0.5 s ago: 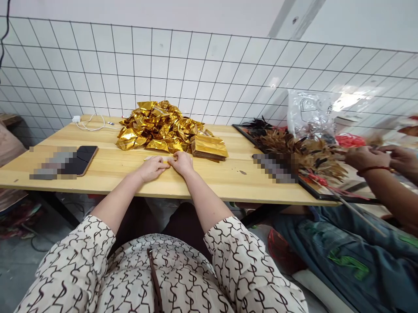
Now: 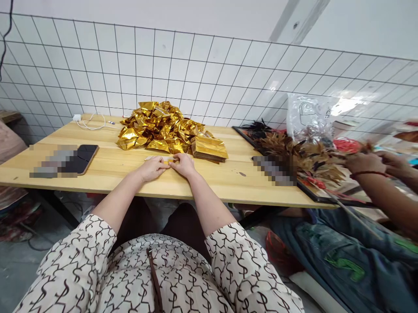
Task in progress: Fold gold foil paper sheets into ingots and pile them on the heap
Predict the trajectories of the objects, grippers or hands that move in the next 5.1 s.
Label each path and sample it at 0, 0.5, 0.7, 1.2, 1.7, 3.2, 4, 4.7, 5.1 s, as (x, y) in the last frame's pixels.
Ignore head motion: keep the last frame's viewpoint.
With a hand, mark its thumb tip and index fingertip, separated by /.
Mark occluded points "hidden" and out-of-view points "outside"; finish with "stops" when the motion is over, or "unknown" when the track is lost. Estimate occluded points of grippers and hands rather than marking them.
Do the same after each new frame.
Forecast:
left hand: (166, 169)/(171, 169) (165, 169)/(172, 169) (166, 170)/(172, 169) (152, 161)/(158, 158) (150, 162)/(153, 157) (162, 167)/(159, 167) (158, 168)/(153, 167) (150, 158)/(152, 157) (160, 164)/(161, 166)
right hand: (169, 162)/(171, 158) (170, 159)/(172, 157) (169, 159)/(173, 157) (170, 159)/(171, 158) (170, 163)/(169, 160) (166, 164)/(165, 166) (167, 167)/(169, 166) (171, 160)/(172, 165) (173, 160)/(174, 164)

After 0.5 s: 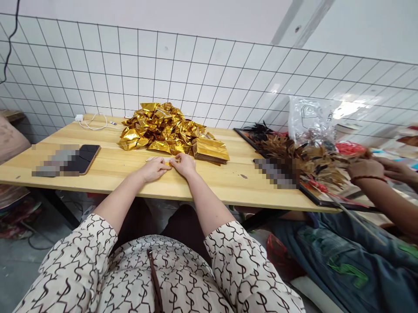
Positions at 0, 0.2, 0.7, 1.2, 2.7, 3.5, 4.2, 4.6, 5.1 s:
left hand: (166, 170)/(172, 170) (166, 170)/(173, 170) (153, 162)/(159, 158) (151, 162)/(154, 157) (163, 168)/(160, 168) (159, 169)/(154, 167) (151, 159)/(153, 158) (161, 165)/(162, 167) (162, 166)/(164, 168)
right hand: (171, 160)/(173, 158) (170, 160)/(174, 158) (171, 160)/(172, 159) (171, 163)/(170, 160) (167, 165)/(166, 167) (168, 168)/(170, 167) (172, 161)/(173, 166) (173, 161)/(175, 165) (165, 165)/(161, 164)

